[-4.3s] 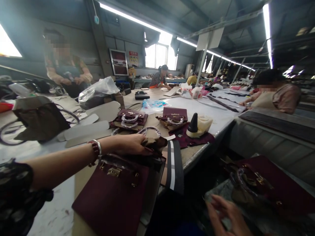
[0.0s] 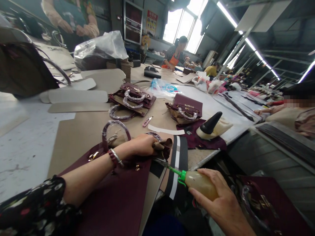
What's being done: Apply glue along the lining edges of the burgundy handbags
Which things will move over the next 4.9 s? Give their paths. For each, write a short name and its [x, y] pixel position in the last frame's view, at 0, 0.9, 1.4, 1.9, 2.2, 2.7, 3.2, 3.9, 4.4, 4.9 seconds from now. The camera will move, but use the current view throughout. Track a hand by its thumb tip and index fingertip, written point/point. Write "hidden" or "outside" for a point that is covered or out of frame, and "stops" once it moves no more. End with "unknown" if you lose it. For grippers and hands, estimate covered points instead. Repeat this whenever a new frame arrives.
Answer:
burgundy handbag with brown lining: [121, 187] [120, 191] [121, 190] [121, 189] [121, 190] [120, 190] [120, 190] [120, 190] [116, 195] [109, 197]
glue bottle with green nozzle: [198, 184] [195, 185] [196, 181] [196, 182] [195, 186] [192, 201] [192, 197] [191, 198] [188, 225] [183, 224]
left hand: [155, 153]/[156, 152] [155, 155]/[156, 153] [156, 155]/[157, 153] [155, 155]/[156, 153] [156, 156]/[156, 153] [156, 155]/[156, 153] [156, 155]/[157, 153] [155, 155]/[157, 152] [155, 152]/[158, 150] [148, 144]/[152, 145]
right hand: [194, 186]/[198, 173] [193, 185]/[193, 178] [194, 182]/[196, 176] [194, 183]/[195, 177] [192, 189]/[192, 182] [189, 200]/[188, 192] [190, 201]/[189, 192] [188, 203]/[187, 193] [186, 229]/[183, 213] [181, 229]/[180, 213]

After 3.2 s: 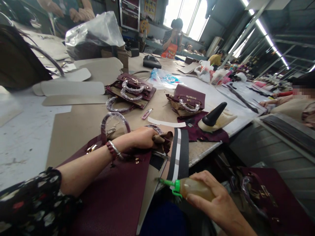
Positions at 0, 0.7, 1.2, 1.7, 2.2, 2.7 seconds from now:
burgundy handbag with brown lining: [120, 182] [119, 183] [115, 187] [107, 190] [110, 172] [117, 168]
glue bottle with green nozzle: [193, 189] [192, 190] [188, 216] [183, 215] [183, 201] [189, 186]
left hand: [156, 148]/[157, 146] [155, 148]/[157, 145] [154, 145]/[158, 143] [147, 137]/[151, 138] [146, 127]/[150, 127] [144, 131]/[152, 129]
right hand: [190, 193]/[190, 184] [189, 195]/[188, 185] [186, 219]/[184, 204] [181, 219]/[180, 205] [179, 205]/[179, 194] [182, 189]/[186, 178]

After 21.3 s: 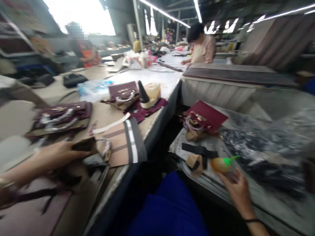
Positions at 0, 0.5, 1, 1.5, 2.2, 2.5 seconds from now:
burgundy handbag with brown lining: hidden [53, 224] [57, 216] [65, 213] [65, 216] [67, 216]
glue bottle with green nozzle: [222, 165] [186, 172] [112, 188] [83, 179] [76, 176] [72, 177]

